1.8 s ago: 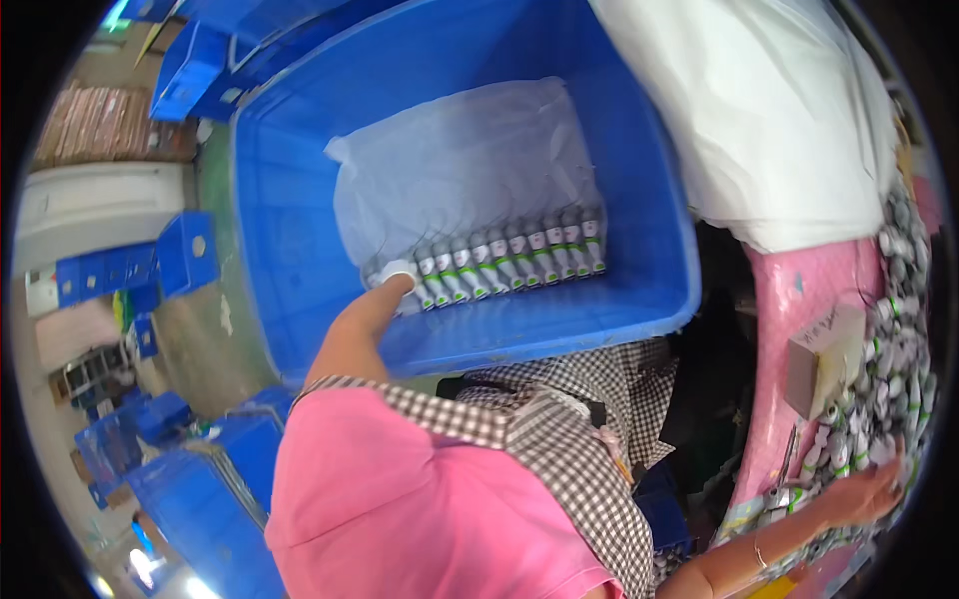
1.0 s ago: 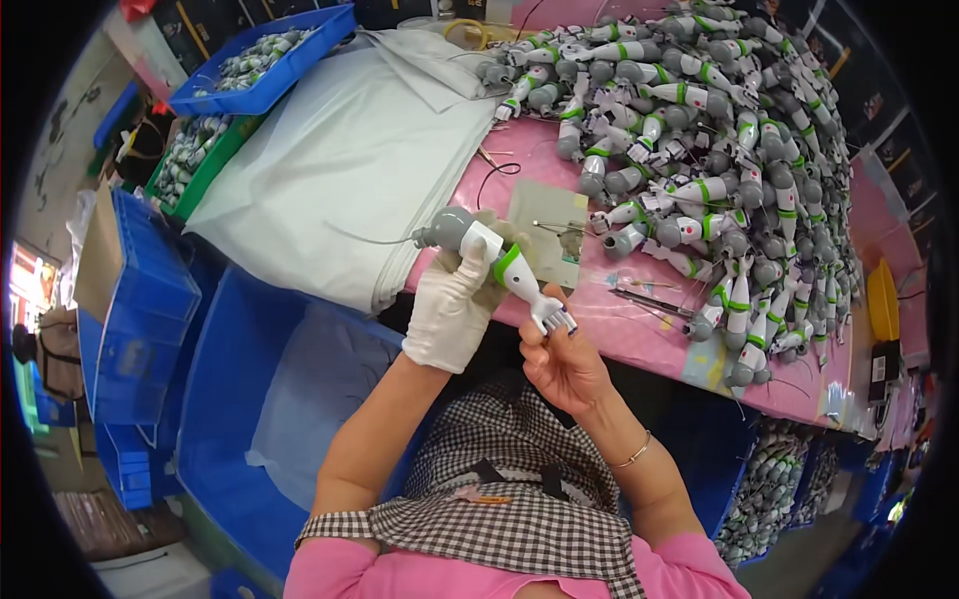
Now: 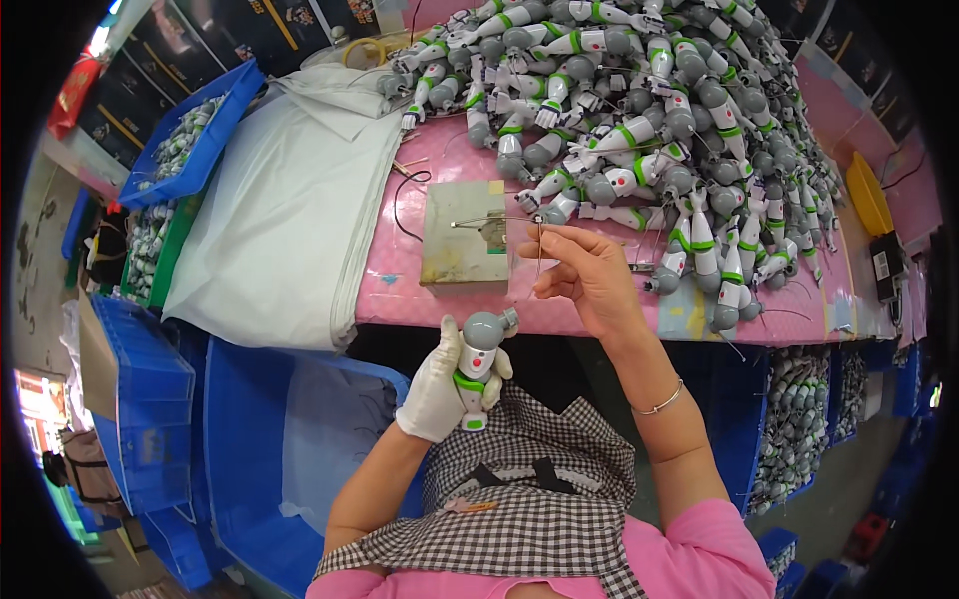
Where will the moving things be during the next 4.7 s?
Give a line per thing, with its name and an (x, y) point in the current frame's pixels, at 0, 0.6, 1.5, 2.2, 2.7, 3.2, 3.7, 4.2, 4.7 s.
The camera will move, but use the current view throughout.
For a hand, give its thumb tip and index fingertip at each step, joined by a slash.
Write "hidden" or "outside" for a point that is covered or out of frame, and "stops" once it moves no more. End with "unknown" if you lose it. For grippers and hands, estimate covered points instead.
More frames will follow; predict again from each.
white and green toy arm: (475, 370) (454, 302) (350, 341) (394, 542) hidden hidden hidden hidden hidden
white and green toy arm: hidden hidden hidden hidden (485, 211) (401, 278) (430, 281) (439, 328) (475, 361)
left hand: (441, 320)/(508, 334) (480, 290)/(482, 288) (373, 338)/(364, 327) (413, 525)/(409, 533) (336, 462)/(341, 469) (347, 253)/(364, 227) (368, 248)/(431, 219) (391, 275)/(466, 270) (468, 319)/(499, 333)
right hand: (553, 235)/(534, 230) (523, 236)/(523, 230) (594, 209)/(589, 194) (618, 105)/(614, 96) (504, 237)/(495, 192) (515, 274)/(495, 259) (475, 357)/(454, 337) (518, 259)/(498, 264) (540, 230)/(526, 229)

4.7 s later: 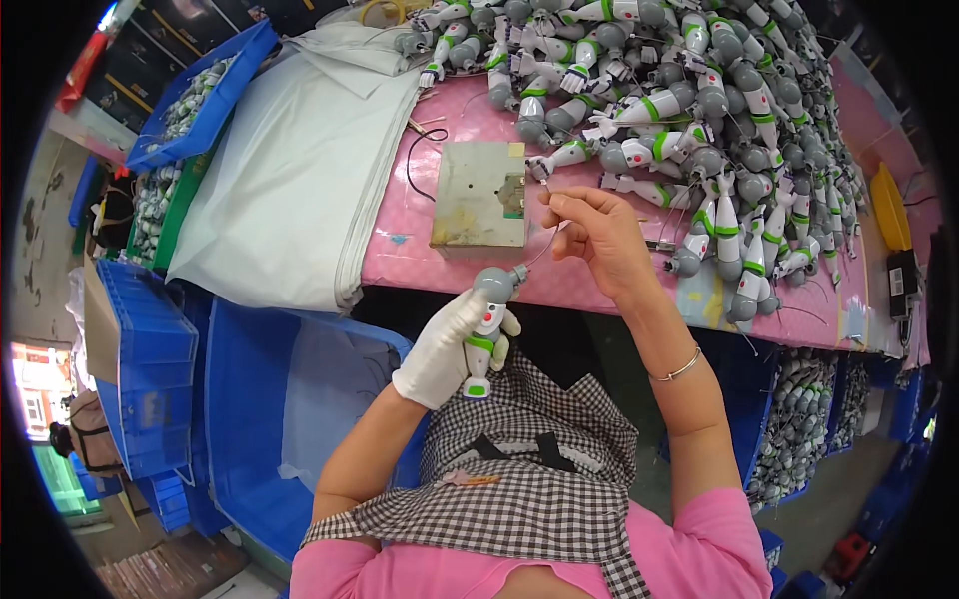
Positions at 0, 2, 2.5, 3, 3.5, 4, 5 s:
white and green toy arm: (484, 329) (402, 519) (401, 515) hidden hidden hidden hidden
white and green toy arm: hidden hidden hidden (478, 134) (430, 219) (436, 244) (468, 278)
left hand: (480, 285)/(511, 302) (404, 499)/(404, 505) (407, 498)/(404, 509) (312, 414)/(326, 425) (385, 198)/(422, 172) (392, 218)/(438, 199) (471, 246)/(488, 251)

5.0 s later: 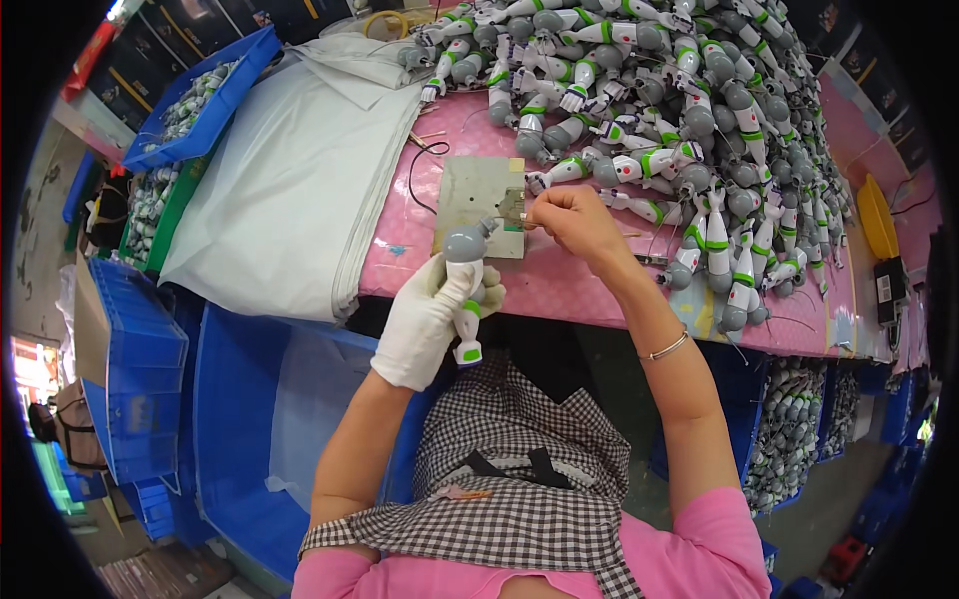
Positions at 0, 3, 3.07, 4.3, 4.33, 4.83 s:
white and green toy arm: (563, 172) (481, 246) (477, 243) (486, 324) (483, 318) (476, 281)
left hand: (471, 260)/(485, 266) (458, 210)/(493, 199) (443, 209)/(480, 194) (506, 305)/(508, 310) (505, 300)/(507, 307) (475, 240)/(498, 247)
right hand: (533, 208)/(533, 222) (556, 287)/(546, 263) (550, 294)/(536, 266) (550, 217)/(539, 219) (544, 216)/(536, 219) (532, 216)/(534, 233)

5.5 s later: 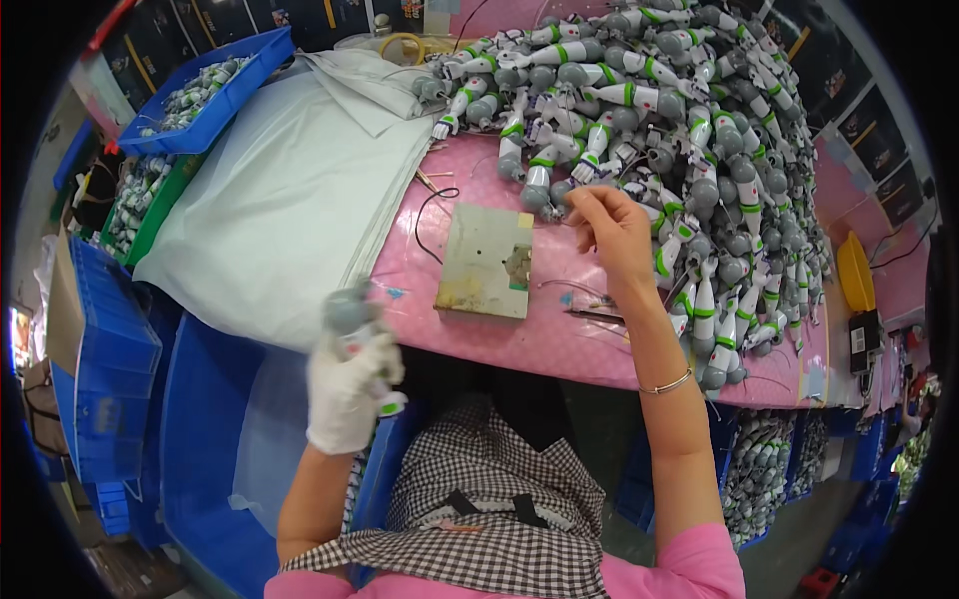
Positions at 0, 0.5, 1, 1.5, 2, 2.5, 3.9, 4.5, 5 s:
white and green toy arm: (363, 347) (311, 419) (348, 385) hidden hidden hidden hidden hidden hidden
white and green toy arm: hidden hidden hidden (538, 275) (493, 403) (521, 363) (524, 373) stops
small thin swab stick: hidden hidden hidden hidden (610, 301) hidden (568, 369) (528, 405) (529, 398)
left hand: (378, 331)/(379, 316) (300, 400)/(303, 406) (339, 372)/(339, 383) (269, 363)/(260, 360) (483, 437)/(479, 389) (527, 402)/(528, 390) (504, 402)/(494, 369) (506, 401)/(502, 381) (506, 397)/(498, 380)
right hand: (580, 194)/(568, 198) (593, 47)/(565, 29) (642, 13)/(653, 3) (552, 321)/(548, 311) (562, 379)/(560, 354) (606, 297)/(613, 298) (570, 379)/(573, 368) (531, 400)/(534, 396) (531, 399)/(534, 395)

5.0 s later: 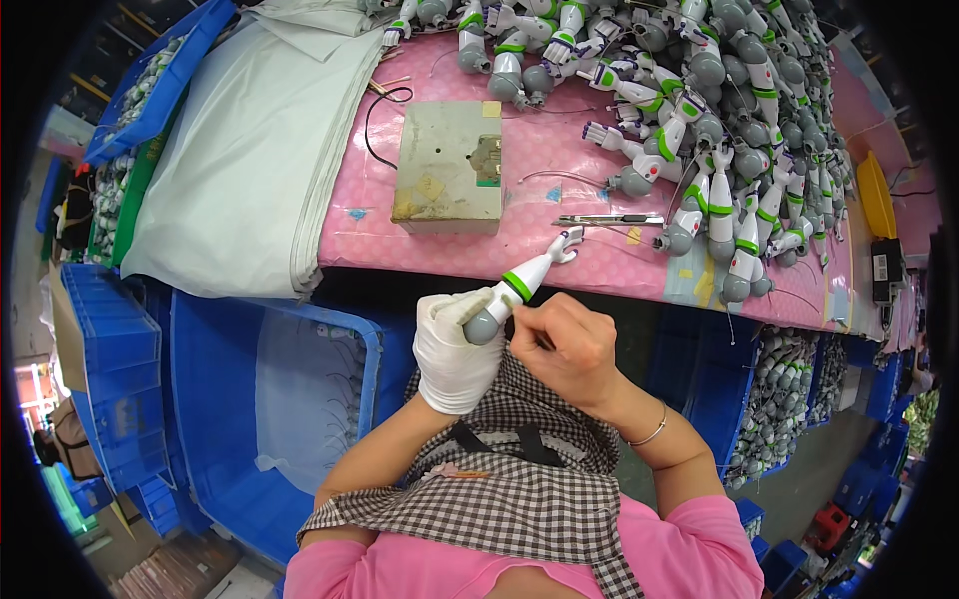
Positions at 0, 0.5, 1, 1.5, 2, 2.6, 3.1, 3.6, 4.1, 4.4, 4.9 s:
white and green toy arm: (517, 286) (518, 285) (518, 286) (442, 252) (438, 209) (465, 319) (448, 256) (455, 246) (253, 322) (336, 364) (339, 341)
small thin swab stick: (518, 316) (520, 312) (513, 311) (571, 195) (579, 200) stops
left hand: (499, 314)/(484, 296) (500, 317)/(486, 297) (496, 315)/(485, 298) (421, 283)/(386, 232) (324, 199)/(287, 159) (425, 265)/(500, 282) (462, 236)/(467, 229) (460, 216)/(476, 218) (244, 303)/(242, 299) (326, 353)/(323, 356) (333, 327)/(326, 332)
right hand: (525, 316)/(527, 312) (524, 322)/(528, 319) (523, 320)/(524, 312) (592, 191)/(592, 172) (490, 321)/(472, 301) (562, 172)/(534, 164) (520, 167)/(520, 161) (517, 169)/(537, 176) (688, 146)/(656, 119) (712, 144)/(681, 119) (733, 124)/(750, 91)

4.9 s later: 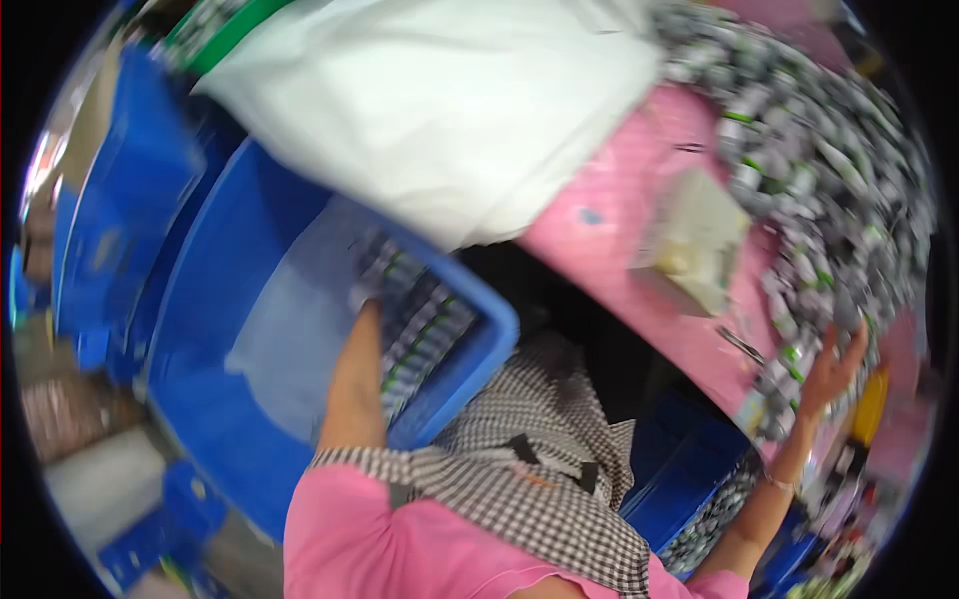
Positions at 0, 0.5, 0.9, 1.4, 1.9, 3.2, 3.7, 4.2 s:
white and green toy arm: hidden (712, 303) (693, 280) (671, 298) (630, 366) (602, 301) (327, 306) (368, 296)
left hand: (380, 266)/(366, 266) (691, 293)/(668, 248) (692, 233)/(695, 214) (653, 223)/(697, 245) (646, 292)/(670, 329) (626, 295)/(616, 278) (316, 285)/(319, 284) (368, 283)/(359, 291)
right hand: (835, 327)/(857, 315) (737, 329)/(688, 310) (719, 366)/(698, 306) (644, 394)/(654, 377) (776, 296)/(759, 270) (786, 250)/(772, 247) (855, 237)/(867, 234) (887, 305)/(888, 286)

